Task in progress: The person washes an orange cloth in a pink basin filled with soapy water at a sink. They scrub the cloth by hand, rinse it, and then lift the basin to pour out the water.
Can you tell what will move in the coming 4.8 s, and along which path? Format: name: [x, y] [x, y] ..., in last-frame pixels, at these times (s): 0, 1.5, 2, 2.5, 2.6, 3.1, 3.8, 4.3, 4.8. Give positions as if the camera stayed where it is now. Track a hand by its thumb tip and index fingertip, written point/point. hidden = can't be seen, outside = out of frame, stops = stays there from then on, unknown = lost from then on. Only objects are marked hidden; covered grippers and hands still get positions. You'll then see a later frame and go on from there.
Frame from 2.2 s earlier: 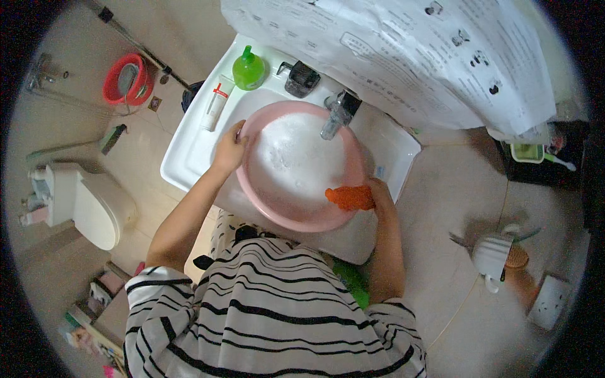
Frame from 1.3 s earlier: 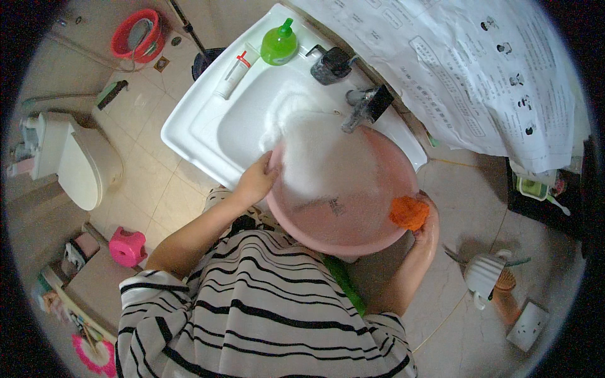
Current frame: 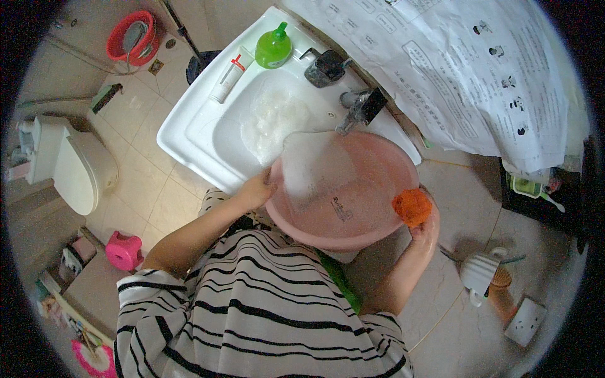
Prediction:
pink plastic basin: [341, 190] [244, 168] [240, 163] [250, 154] [250, 151] [261, 151] [271, 155] [305, 166] [310, 157]
orange cloth: [412, 207] [324, 226] [306, 214] [298, 207] [293, 207] [296, 208] [323, 213] [362, 217] [356, 194]
left hand: [275, 185]/[270, 166] [155, 161]/[149, 132] [187, 137]/[176, 94] [258, 106]/[247, 68] [274, 99]/[263, 62] [348, 91]/[332, 60] [299, 77]/[282, 50] [239, 158]/[235, 128] [251, 153]/[251, 119]
right hand: [426, 192]/[415, 185] [335, 198]/[330, 183] [316, 196]/[309, 184] [303, 188]/[290, 176] [296, 188]/[284, 175] [291, 187]/[272, 177] [325, 193]/[312, 182] [377, 194]/[375, 179] [376, 165]/[369, 161]

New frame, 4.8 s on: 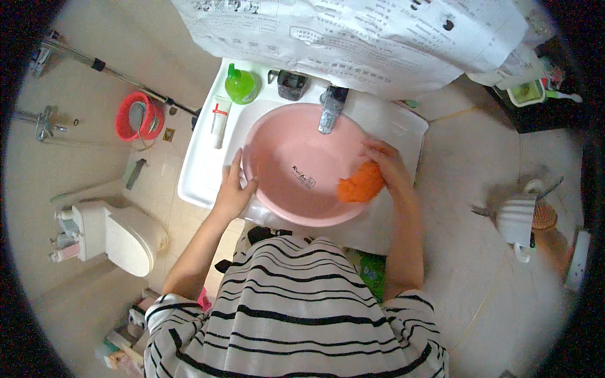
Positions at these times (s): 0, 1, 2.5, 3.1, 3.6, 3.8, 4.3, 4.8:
orange cloth: [361, 183] [330, 166] [314, 159] [319, 164] [309, 172] [318, 153] [314, 148] [311, 171]
left hand: [251, 180]/[240, 152] [319, 154]/[325, 162] [297, 150]/[298, 133] [321, 156]/[317, 153] [325, 157]/[316, 158] [336, 175]/[329, 174] [289, 145]/[292, 132] [295, 161]/[297, 144]
right hand: [368, 148]/[363, 148] [345, 145]/[347, 139] [342, 152]/[348, 140] [334, 150]/[321, 149] [306, 151]/[294, 148] [326, 155]/[315, 149] [340, 159]/[345, 145] [337, 155]/[342, 149]

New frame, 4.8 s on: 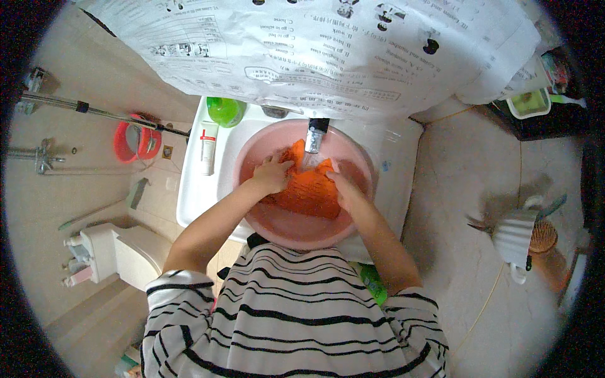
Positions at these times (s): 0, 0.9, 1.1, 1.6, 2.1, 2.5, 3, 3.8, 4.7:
orange cloth: [306, 187] [294, 183] [297, 190] [302, 177] [302, 184] [309, 188] [308, 180] [320, 184] [315, 181]
left hand: [290, 177]/[291, 160] [338, 208]/[326, 200] [307, 171]/[296, 169] [283, 157]/[283, 160] [283, 179]/[285, 160] [299, 162]/[293, 151] [324, 191]/[318, 186] [302, 168]/[302, 172] [306, 162]/[305, 161]
right hand: [331, 169]/[337, 162] [315, 162]/[299, 163] [303, 163]/[290, 163] [335, 164]/[331, 165] [321, 185]/[323, 179] [321, 168]/[323, 164] [313, 166]/[303, 165] [328, 178]/[322, 174] [323, 168]/[316, 168]

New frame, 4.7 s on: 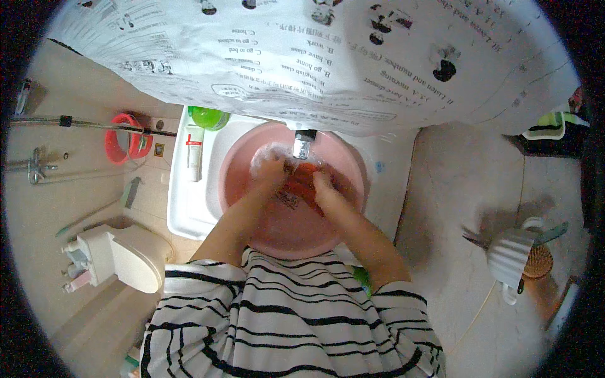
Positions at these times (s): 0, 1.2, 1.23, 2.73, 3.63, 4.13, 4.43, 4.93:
orange cloth: [303, 182] [295, 182] [295, 180] [308, 174] [301, 183] [303, 197] [292, 205] [296, 192]
left hand: [294, 163]/[292, 162] [267, 193]/[271, 180] [264, 187]/[267, 175] [324, 193]/[322, 187] [288, 171]/[288, 157] [316, 174]/[315, 179] [312, 188]/[306, 186] [280, 184]/[275, 175]
right hand: [311, 169]/[304, 169] [328, 178]/[332, 165] [330, 175]/[333, 163] [308, 164]/[300, 163] [314, 162]/[304, 164] [313, 157]/[305, 160] [299, 173]/[286, 175] [320, 172]/[314, 171]

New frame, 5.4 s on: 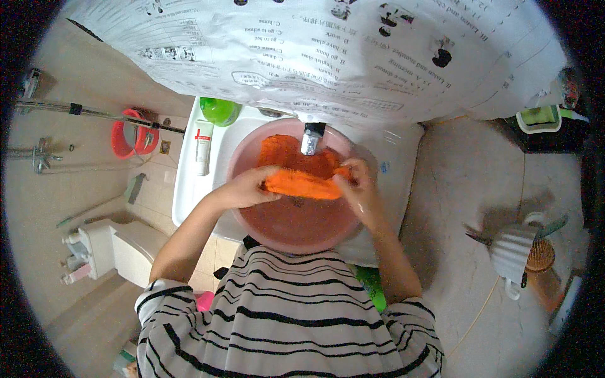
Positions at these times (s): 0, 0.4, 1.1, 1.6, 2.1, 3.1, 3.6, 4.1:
orange cloth: [302, 176] [303, 185] [301, 171] [312, 184] [309, 189] [297, 184] [308, 170] [307, 190]
left hand: [277, 194]/[286, 172] [295, 171]/[294, 155] [326, 193]/[322, 189] [322, 185]/[317, 184] [299, 175]/[299, 165] [285, 165]/[286, 160] [271, 192]/[284, 184] [299, 165]/[299, 164]
right hand: [340, 178]/[342, 168] [313, 163]/[316, 157] [314, 162]/[301, 163] [307, 178]/[294, 180] [319, 166]/[312, 165] [318, 172]/[310, 170] [334, 188]/[335, 182] [303, 164]/[310, 157]

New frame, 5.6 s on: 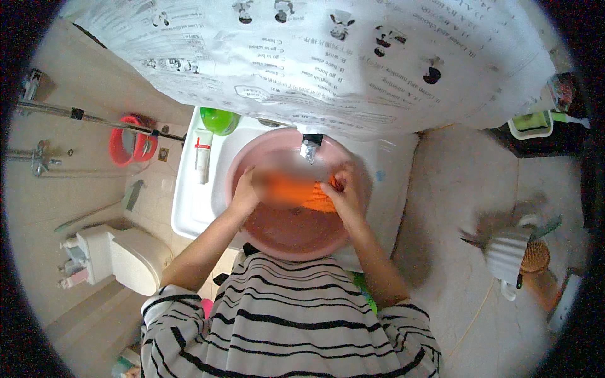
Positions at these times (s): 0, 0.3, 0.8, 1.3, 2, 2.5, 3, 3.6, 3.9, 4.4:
orange cloth: [298, 192] [306, 183] [311, 193] [313, 192] [310, 182] [306, 202] [313, 181] [315, 199] [313, 178] [298, 199]
left hand: [273, 182]/[279, 172] [301, 174]/[298, 164] [320, 180]/[317, 180] [318, 191]/[312, 190] [272, 193]/[278, 183] [292, 173]/[290, 167] [329, 193]/[325, 192] [311, 179]/[308, 181] [285, 167]/[284, 171] [287, 184]/[284, 170]
right hand: [325, 186]/[331, 179] [312, 179]/[315, 171] [312, 167]/[304, 169] [306, 180]/[295, 180] [337, 196]/[343, 186] [306, 176]/[307, 172] [322, 171]/[311, 170] [320, 175]/[306, 177] [344, 172]/[341, 168] [318, 186]/[320, 179]

